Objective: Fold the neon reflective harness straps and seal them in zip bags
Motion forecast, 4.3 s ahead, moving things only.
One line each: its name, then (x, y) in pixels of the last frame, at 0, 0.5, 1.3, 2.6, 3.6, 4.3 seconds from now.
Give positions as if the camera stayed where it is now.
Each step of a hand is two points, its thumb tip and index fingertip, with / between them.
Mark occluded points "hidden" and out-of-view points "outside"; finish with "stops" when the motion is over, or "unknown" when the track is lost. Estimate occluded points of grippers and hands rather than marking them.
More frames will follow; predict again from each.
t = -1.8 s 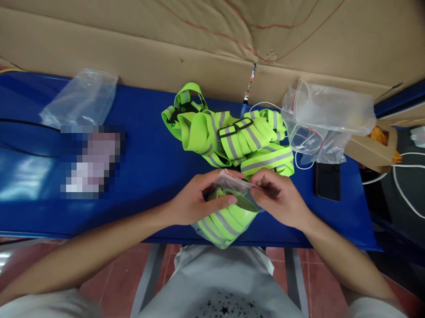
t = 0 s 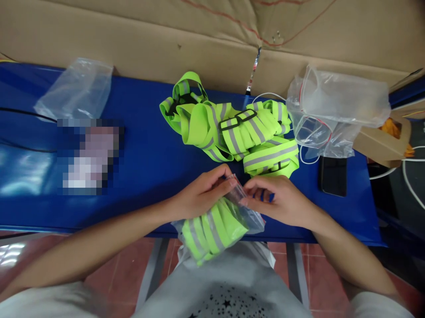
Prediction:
zip bag with folded neon harness: (219, 224) (218, 226) (217, 225) (220, 228) (224, 217) (239, 108)
left hand: (240, 181)/(234, 191) (237, 183)/(235, 190) (236, 182)/(236, 187) (239, 195)/(243, 187) (234, 185)/(234, 187) (218, 135)/(228, 98)
right hand: (242, 201)/(246, 199) (238, 199)/(243, 199) (238, 196)/(242, 196) (241, 189)/(243, 190) (247, 191)/(250, 193) (347, 145)/(316, 150)

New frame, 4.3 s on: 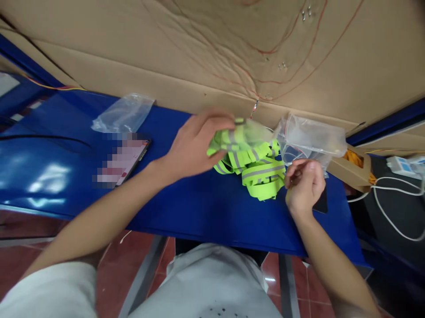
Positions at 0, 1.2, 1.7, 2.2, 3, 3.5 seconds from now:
zip bag with folded neon harness: (240, 136) (227, 140) stops
neon reflective harness with black buckle: (218, 152) (200, 137) (187, 135) (230, 254) (221, 247) (224, 248)
left hand: (226, 151)/(235, 130) (207, 163)/(219, 158) (177, 128)/(203, 136) (214, 242)/(223, 243) (218, 229)/(216, 215) (224, 235)/(223, 222)
right hand: (308, 163)/(291, 167) (247, 192)/(242, 192) (243, 183)/(243, 163) (245, 195)/(223, 196) (230, 233)/(232, 210) (237, 239)/(233, 234)

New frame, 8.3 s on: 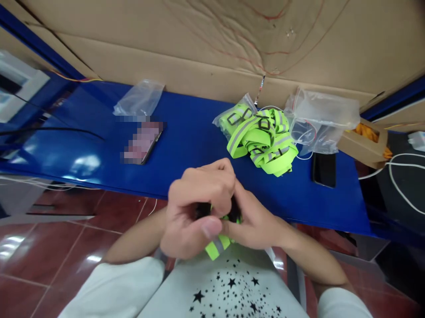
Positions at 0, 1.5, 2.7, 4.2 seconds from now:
neon reflective harness with black buckle: (218, 237) (203, 170) (234, 181) (243, 193)
left hand: (234, 242)/(212, 227) (137, 148)/(107, 137) (220, 176)/(221, 164) (173, 160)/(160, 126)

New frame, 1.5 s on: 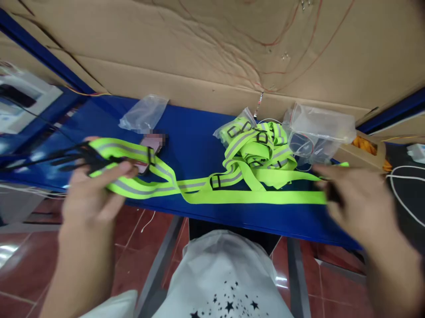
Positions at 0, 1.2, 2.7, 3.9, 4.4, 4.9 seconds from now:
neon reflective harness with black buckle: (203, 184) (234, 194) (242, 211) (237, 210) (239, 210) (240, 213)
left hand: (140, 163)/(112, 153) (220, 188)/(221, 176) (174, 176)/(163, 145) (231, 185)/(244, 157) (241, 191)/(245, 160) (245, 196)/(257, 180)

